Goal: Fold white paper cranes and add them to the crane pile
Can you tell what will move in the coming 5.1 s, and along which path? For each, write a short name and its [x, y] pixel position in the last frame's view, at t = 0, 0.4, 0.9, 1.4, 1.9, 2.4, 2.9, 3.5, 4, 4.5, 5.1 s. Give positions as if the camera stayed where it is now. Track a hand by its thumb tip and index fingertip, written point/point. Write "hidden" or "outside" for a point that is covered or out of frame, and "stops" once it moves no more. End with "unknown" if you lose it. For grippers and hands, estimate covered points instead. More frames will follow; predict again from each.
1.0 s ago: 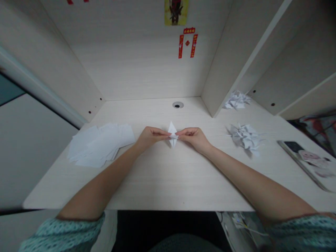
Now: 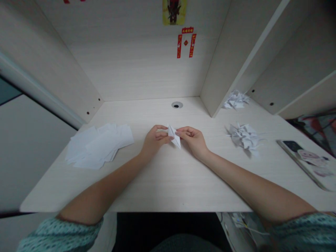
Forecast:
white folded paper crane: [174, 137] [174, 137] [173, 140] [173, 140] [172, 142] [171, 142] [170, 140] [167, 138] [166, 134] [166, 132] [167, 130]
left hand: [174, 138]/[168, 129] [175, 139]/[173, 135] [173, 134]/[171, 139] [171, 134]/[172, 137] [172, 133]/[173, 136] [169, 130]/[172, 136] [172, 136]/[172, 136] [162, 125]/[168, 132] [160, 124]/[165, 128] [160, 124]/[164, 128] [169, 131]/[168, 137]
right hand: [176, 133]/[177, 132] [176, 135]/[177, 132] [175, 136]/[175, 131] [171, 140]/[177, 146] [170, 144]/[176, 148] [170, 143]/[176, 148] [170, 144]/[174, 148] [171, 145]/[169, 142] [172, 139]/[171, 137] [174, 137]/[172, 131] [174, 136]/[173, 130]

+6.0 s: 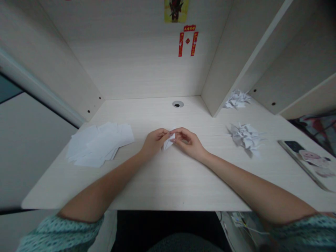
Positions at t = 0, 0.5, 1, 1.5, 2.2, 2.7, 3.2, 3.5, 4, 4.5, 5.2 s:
white folded paper crane: [169, 141] [175, 132] [174, 130] [174, 130] [174, 130] [175, 130] [175, 130] [175, 129] [176, 129] [178, 126] [176, 130]
left hand: [172, 134]/[172, 135] [179, 143]/[171, 122] [173, 135]/[173, 128] [173, 136]/[173, 128] [174, 137]/[173, 127] [174, 135]/[172, 132] [171, 134]/[169, 132] [172, 134]/[170, 131] [170, 133]/[170, 131] [166, 128]/[165, 125] [174, 135]/[172, 127]
right hand: [172, 140]/[171, 134] [178, 131]/[177, 129] [177, 134]/[176, 129] [176, 136]/[174, 130] [177, 136]/[174, 133] [178, 132]/[177, 133] [178, 132]/[177, 132] [179, 132]/[177, 133] [179, 132]/[177, 132] [182, 129]/[181, 129] [178, 134]/[176, 132]

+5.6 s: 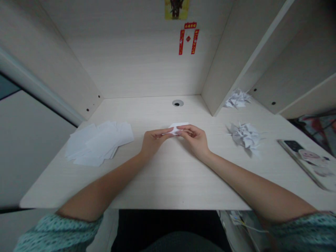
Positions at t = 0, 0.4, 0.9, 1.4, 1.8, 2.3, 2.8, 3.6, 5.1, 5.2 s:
left hand: [173, 135]/[172, 129] [173, 134]/[172, 129] [173, 133]/[171, 127] [173, 133]/[171, 127] [173, 133]/[172, 127] [173, 133]/[171, 124] [175, 135]/[174, 136] [174, 134]/[174, 134] [175, 135]/[172, 140] [175, 135]/[172, 140]
right hand: [178, 133]/[178, 129] [178, 132]/[181, 129] [179, 132]/[178, 132] [179, 131]/[179, 132] [179, 131]/[180, 129] [180, 130]/[180, 128] [178, 132]/[178, 129] [178, 131]/[178, 127] [177, 133]/[184, 117] [178, 133]/[184, 117]

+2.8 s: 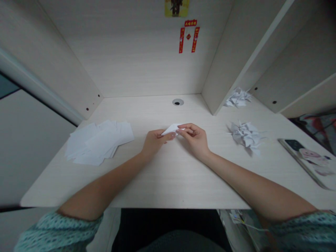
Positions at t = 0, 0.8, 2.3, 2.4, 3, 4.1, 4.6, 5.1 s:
white folded paper crane: [173, 129] [174, 129] [179, 127] [179, 128] [180, 130] [175, 128] stops
left hand: [175, 134]/[174, 135] [174, 133]/[174, 134] [175, 134]/[172, 139] [176, 134]/[172, 139] [178, 137]/[175, 139] [174, 134]/[168, 128] [172, 134]/[173, 128] [171, 133]/[172, 130]
right hand: [178, 131]/[178, 128] [178, 130]/[179, 126] [178, 132]/[185, 116] [178, 132]/[184, 116] [184, 128]/[184, 116] [177, 134]/[175, 131] [177, 134]/[175, 132] [176, 135]/[176, 129]

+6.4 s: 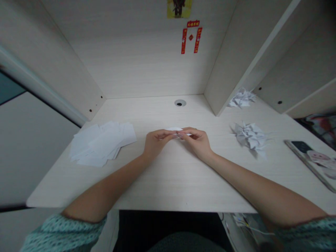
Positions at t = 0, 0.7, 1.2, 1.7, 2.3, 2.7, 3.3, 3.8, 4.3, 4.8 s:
left hand: [176, 135]/[176, 133] [174, 132]/[174, 132] [174, 134]/[173, 130] [175, 134]/[174, 131] [174, 134]/[173, 132] [173, 132]/[172, 130] [173, 133]/[173, 131] [173, 132]/[172, 130] [174, 132]/[173, 131] [174, 133]/[169, 130]

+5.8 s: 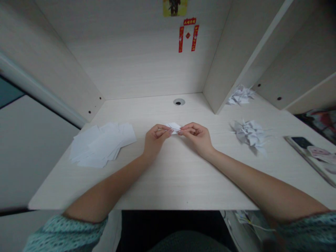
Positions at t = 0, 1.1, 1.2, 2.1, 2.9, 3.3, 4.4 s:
left hand: [173, 131]/[170, 130] [173, 132]/[170, 132] [173, 132]/[170, 132] [173, 131]/[169, 132] [173, 131]/[169, 132] [171, 129]/[167, 130] [174, 133]/[159, 133]
right hand: [180, 132]/[182, 130] [180, 131]/[182, 130] [180, 131]/[181, 129] [180, 131]/[178, 131] [179, 132]/[177, 134] [183, 131]/[176, 136] [176, 134]/[177, 138]

